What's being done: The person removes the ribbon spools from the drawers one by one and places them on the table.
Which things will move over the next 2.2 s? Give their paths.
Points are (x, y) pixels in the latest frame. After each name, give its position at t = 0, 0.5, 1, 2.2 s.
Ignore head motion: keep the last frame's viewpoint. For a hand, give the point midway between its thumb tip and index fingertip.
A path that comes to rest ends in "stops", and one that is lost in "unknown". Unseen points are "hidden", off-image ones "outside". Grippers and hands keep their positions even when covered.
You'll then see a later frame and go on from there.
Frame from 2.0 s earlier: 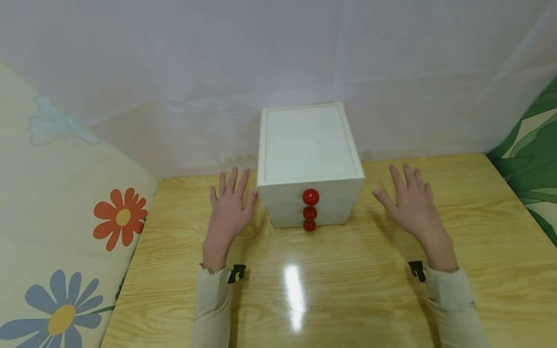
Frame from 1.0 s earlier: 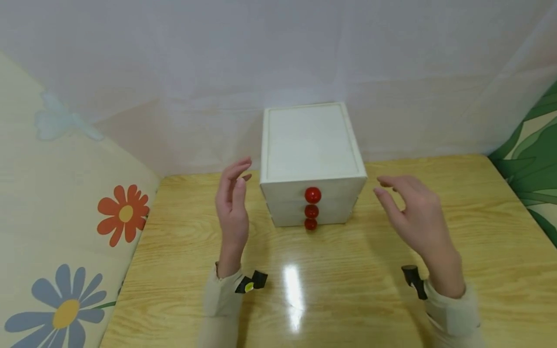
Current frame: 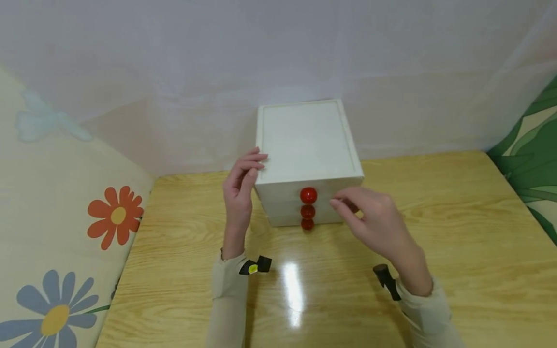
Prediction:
right hand: (324, 205) (309, 199) (300, 199) (297, 208)

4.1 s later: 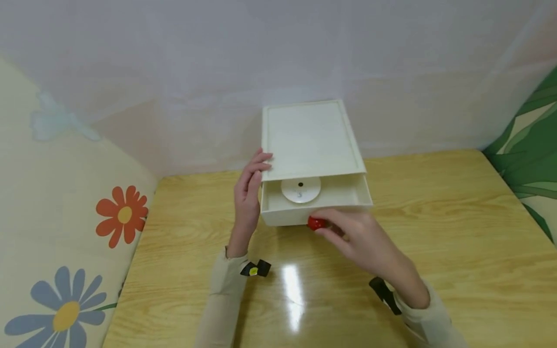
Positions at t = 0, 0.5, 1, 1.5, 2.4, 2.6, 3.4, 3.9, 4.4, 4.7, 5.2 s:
white plastic drawer with red knob: (315, 216) (316, 224) (317, 231) (319, 239) (321, 250) stops
white ribbon spool: (300, 187) (300, 187) (300, 187) (300, 187) (300, 187) (300, 187) (300, 187) (300, 187) (300, 187) (300, 187) (298, 217)
right hand: (305, 226) (307, 235) (308, 242) (309, 250) (309, 263) (309, 262) (330, 236) (327, 210) (315, 210) (306, 215) (304, 228)

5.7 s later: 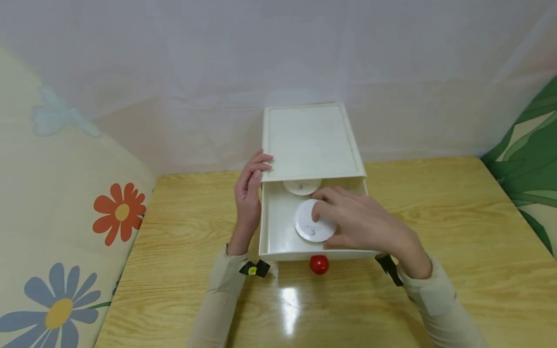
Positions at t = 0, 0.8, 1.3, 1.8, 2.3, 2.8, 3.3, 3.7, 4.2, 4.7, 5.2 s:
white ribbon spool: (315, 219) (317, 205) (333, 199) (363, 197) (395, 189) (411, 176) (414, 173) (412, 173) (406, 179) (398, 189) (394, 198)
right hand: (312, 235) (311, 219) (324, 213) (357, 205) (388, 196) (398, 184) (398, 180) (397, 178) (391, 183) (384, 193) (378, 199)

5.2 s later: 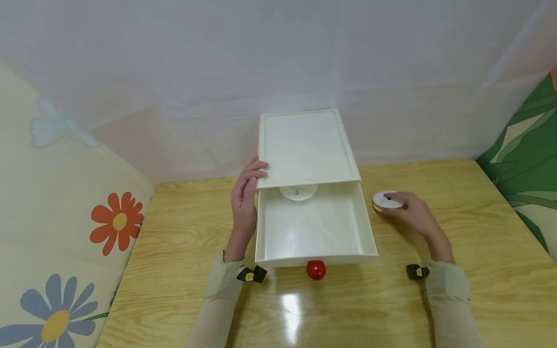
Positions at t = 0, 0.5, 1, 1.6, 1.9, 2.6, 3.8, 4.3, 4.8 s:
white plastic drawer with red knob: (316, 259) (316, 259) (316, 259) (316, 259) (316, 259) (317, 259) (319, 274) stops
white ribbon spool: (298, 189) (298, 189) (298, 189) (298, 189) (298, 189) (298, 189) (298, 189) (299, 192) (300, 221)
right hand: (374, 202) (377, 206) (380, 199) (379, 187) (369, 201) (305, 279) (330, 259) (295, 227) (297, 237)

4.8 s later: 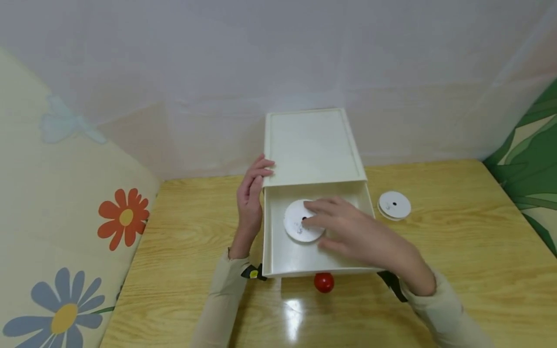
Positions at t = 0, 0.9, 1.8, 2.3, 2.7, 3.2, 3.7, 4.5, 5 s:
white ribbon spool: (305, 220) (309, 225) (318, 217) (354, 212) (374, 208) (398, 198) (412, 189) (426, 177) (430, 173)
right hand: (302, 236) (305, 240) (312, 233) (348, 228) (369, 223) (393, 213) (402, 201) (415, 189) (417, 182)

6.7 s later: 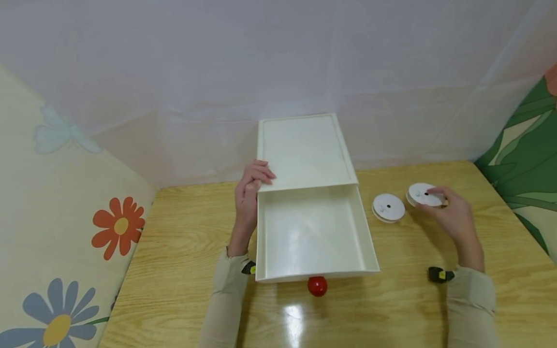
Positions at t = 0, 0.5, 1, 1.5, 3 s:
white ribbon spool: (426, 195) (424, 202) (422, 206) hidden (423, 205)
right hand: (414, 197) (414, 202) (408, 207) unknown

